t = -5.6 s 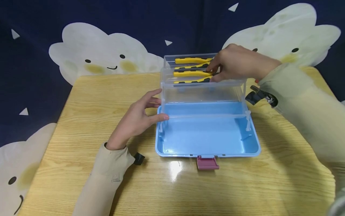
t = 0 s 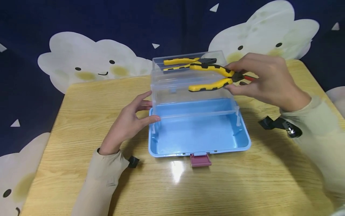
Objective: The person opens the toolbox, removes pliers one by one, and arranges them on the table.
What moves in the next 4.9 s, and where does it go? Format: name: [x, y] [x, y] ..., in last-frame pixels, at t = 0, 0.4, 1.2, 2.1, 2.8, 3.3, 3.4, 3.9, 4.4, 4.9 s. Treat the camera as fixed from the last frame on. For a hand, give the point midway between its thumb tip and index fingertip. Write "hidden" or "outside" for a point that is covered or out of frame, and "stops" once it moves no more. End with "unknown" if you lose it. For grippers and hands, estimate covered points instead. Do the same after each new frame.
yellow and black pliers: [223, 77] [236, 80] [255, 84] [262, 85] [266, 86] [264, 89] [264, 90] [263, 94] stops
right hand: [228, 78] [240, 82] [260, 87] [267, 88] [271, 91] [270, 94] [270, 94] [269, 99] stops

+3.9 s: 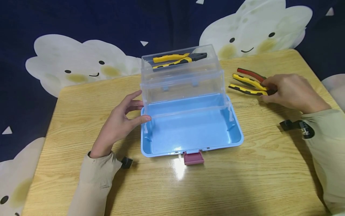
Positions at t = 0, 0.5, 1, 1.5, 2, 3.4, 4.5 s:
right hand: [263, 92] [263, 94] [263, 94] [263, 95] [265, 95] [264, 85] [250, 71]

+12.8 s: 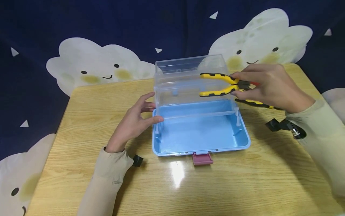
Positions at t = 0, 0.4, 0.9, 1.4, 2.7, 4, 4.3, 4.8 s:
yellow and black pliers: [230, 85] [240, 88] [249, 90] [256, 92] [264, 96] [264, 110] stops
right hand: [232, 87] [242, 91] [254, 93] [259, 95] [272, 101] [270, 113] stops

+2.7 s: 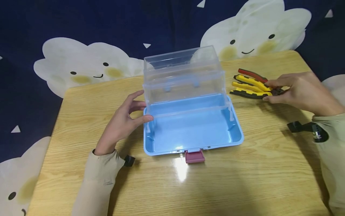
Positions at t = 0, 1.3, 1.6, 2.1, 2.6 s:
yellow and black pliers: [259, 89] [260, 103] [260, 105] [261, 105] [263, 106]
left hand: [149, 104] [150, 104] [150, 104] [150, 104] [132, 106]
right hand: [268, 94] [266, 105] [268, 107] [268, 108] [271, 103]

